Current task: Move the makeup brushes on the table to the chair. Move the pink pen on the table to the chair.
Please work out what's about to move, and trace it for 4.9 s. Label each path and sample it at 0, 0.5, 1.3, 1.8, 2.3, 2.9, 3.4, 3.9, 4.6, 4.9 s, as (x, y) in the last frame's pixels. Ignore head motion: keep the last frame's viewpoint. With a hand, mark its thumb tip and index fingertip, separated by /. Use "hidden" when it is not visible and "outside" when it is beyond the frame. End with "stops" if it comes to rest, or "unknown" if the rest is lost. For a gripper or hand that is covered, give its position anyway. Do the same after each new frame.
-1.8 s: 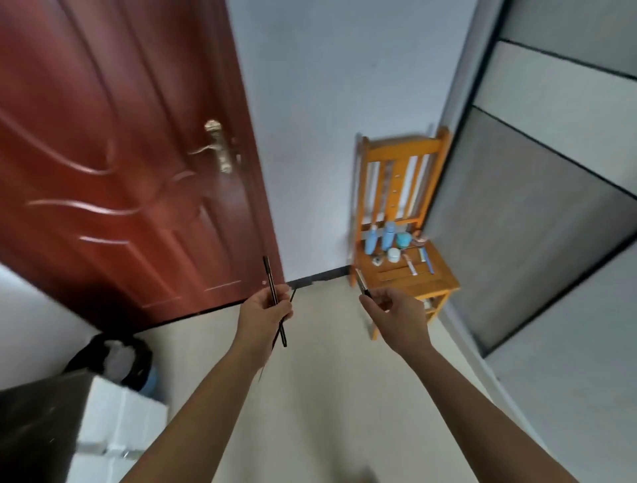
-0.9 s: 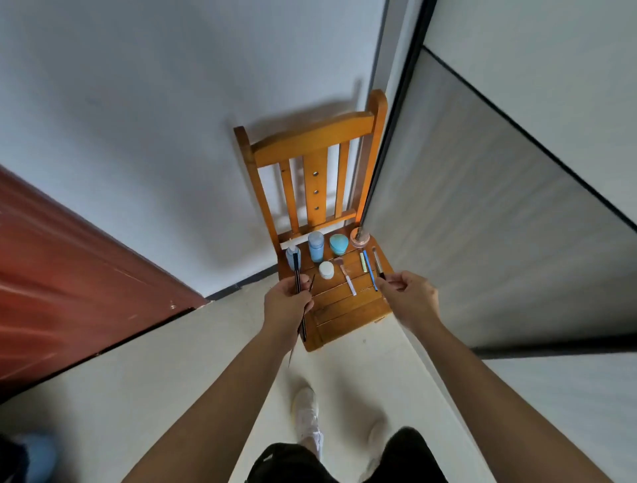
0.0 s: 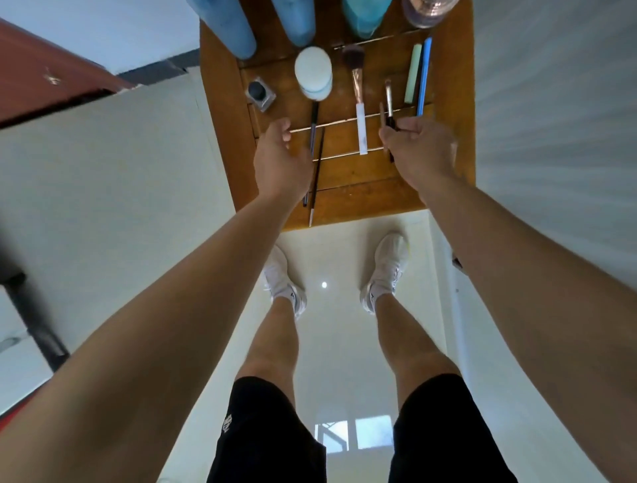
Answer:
pair of thin black makeup brushes: (315, 161) (333, 170) stops
short black brush with silver ferrule: (390, 118) (378, 127) stops
left hand: (302, 147)/(288, 121) (254, 91)/(216, 29) unknown
right hand: (381, 122)/(391, 120) (508, 51)/(504, 47) unknown

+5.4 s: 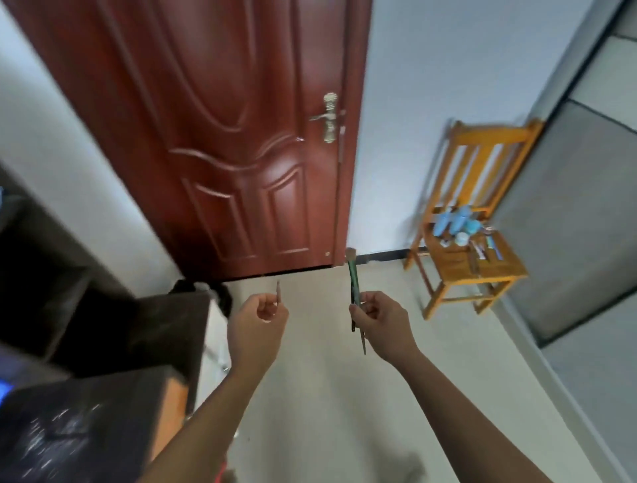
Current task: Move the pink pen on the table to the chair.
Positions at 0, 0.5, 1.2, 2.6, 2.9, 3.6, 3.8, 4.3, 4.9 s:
small rose-brown makeup brush: (278, 295) (484, 216) (478, 178) (455, 258) stops
green makeup brush bunch: (355, 293) (541, 226) (524, 192) (488, 256) stops
left hand: (282, 307)/(280, 306) (483, 226)/(485, 222) (478, 183)/(477, 183) (467, 226)/(454, 218) (476, 176)/(459, 166) (409, 285)/(359, 285) outside outside outside
right hand: (352, 309)/(355, 306) (538, 235)/(543, 232) (521, 192)/(523, 193) (500, 224)/(505, 218) (501, 175)/(505, 162) (395, 196)/(377, 152) (348, 289)/(312, 240) (174, 400)/(138, 372) (106, 450)/(84, 421)

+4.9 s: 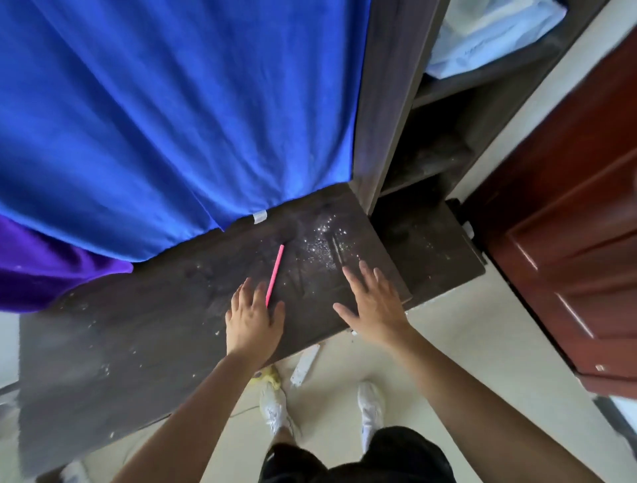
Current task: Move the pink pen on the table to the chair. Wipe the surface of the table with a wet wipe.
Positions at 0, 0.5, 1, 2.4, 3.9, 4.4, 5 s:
pink pen: (274, 275) (282, 270) (275, 242) outside outside outside hidden
left hand: (279, 304)/(262, 284) (273, 287)/(273, 281) (261, 261)/(263, 251) outside outside outside outside
right hand: (336, 302)/(347, 265) (324, 309)/(336, 278) (344, 277)/(353, 252) outside outside outside outside

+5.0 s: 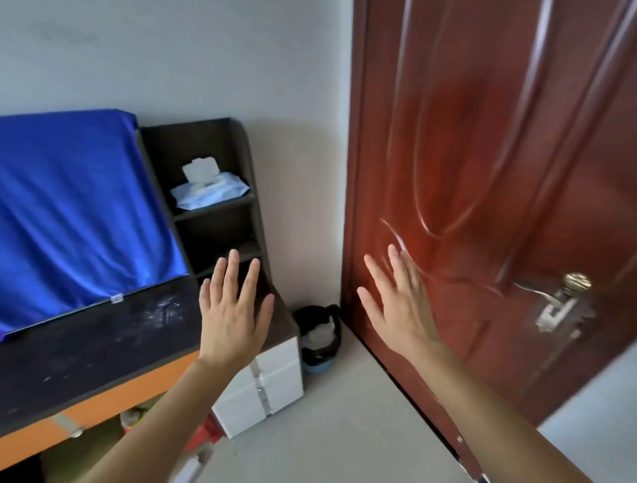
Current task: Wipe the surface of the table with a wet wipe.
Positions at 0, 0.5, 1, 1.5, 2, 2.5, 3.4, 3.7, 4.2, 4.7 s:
white wet wipe: hidden hidden hidden hidden hidden hidden hidden hidden (209, 186) (209, 171)
left hand: (267, 298)/(251, 267) (211, 240)/(197, 223) (207, 201)/(199, 187) (202, 185)/(200, 185) (195, 190)/(187, 193) stops
right hand: (365, 289)/(371, 258) (269, 233)/(272, 214) (230, 181)/(223, 172) (228, 189)/(221, 184) (210, 186)/(210, 188) (211, 185)/(208, 184) (206, 183)/(209, 185) (210, 185)/(212, 188) (211, 186)/(213, 187) (213, 159)/(212, 162)

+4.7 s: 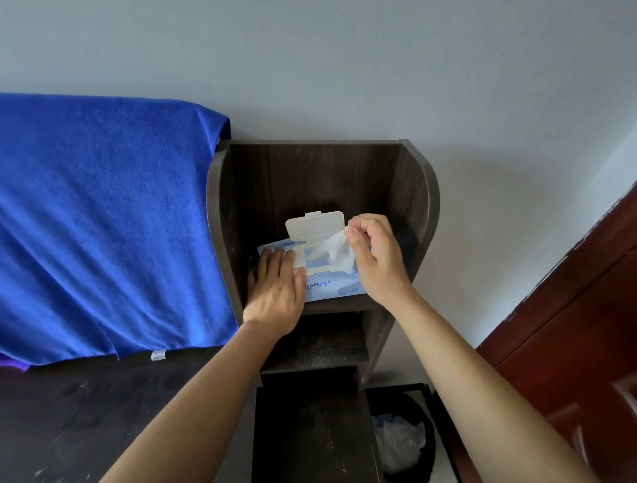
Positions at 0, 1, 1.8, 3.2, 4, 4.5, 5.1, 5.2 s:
white wet wipe: (336, 250) (355, 226) (378, 292) (177, 452) (191, 453) (204, 392) (202, 367) (170, 403)
left hand: (298, 270)/(288, 255) (299, 271)/(288, 256) (295, 311)/(287, 281) (116, 475)/(116, 449) (132, 467)/(122, 439) stops
right hand: (352, 230)/(348, 231) (385, 189)/(375, 191) (380, 228)/(375, 232) (199, 467)/(211, 451) (188, 455)/(202, 436) (188, 406)/(205, 377) (185, 376)/(204, 351) (158, 417)/(171, 387)

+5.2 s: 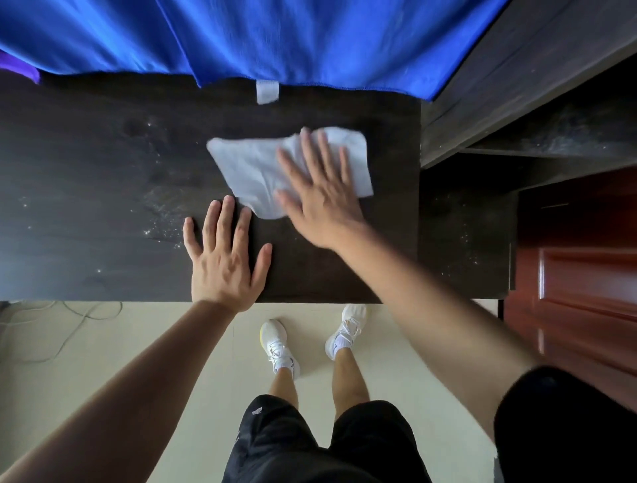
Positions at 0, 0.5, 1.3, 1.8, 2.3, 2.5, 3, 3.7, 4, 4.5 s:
white wet wipe: (294, 171) (356, 130) (338, 199) (288, 262) (229, 121) (212, 228) (180, 122) (178, 132) (191, 171) (55, 111)
left hand: (264, 242)/(238, 210) (266, 242)/(238, 209) (261, 240)/(239, 207) (177, 236)/(150, 195) (137, 227)/(113, 202) (133, 228)/(110, 203) (139, 228)/(107, 201) (142, 227)/(110, 199) (98, 238)/(77, 206) (50, 242)/(37, 207)
right hand: (284, 189)/(289, 148) (327, 125)/(353, 95) (316, 215)/(335, 175) (270, 283)/(283, 237) (196, 140)/(220, 99) (201, 255)/(203, 207) (162, 139)/(168, 93) (164, 149)/(161, 106) (175, 189)/(178, 143) (31, 125)/(49, 80)

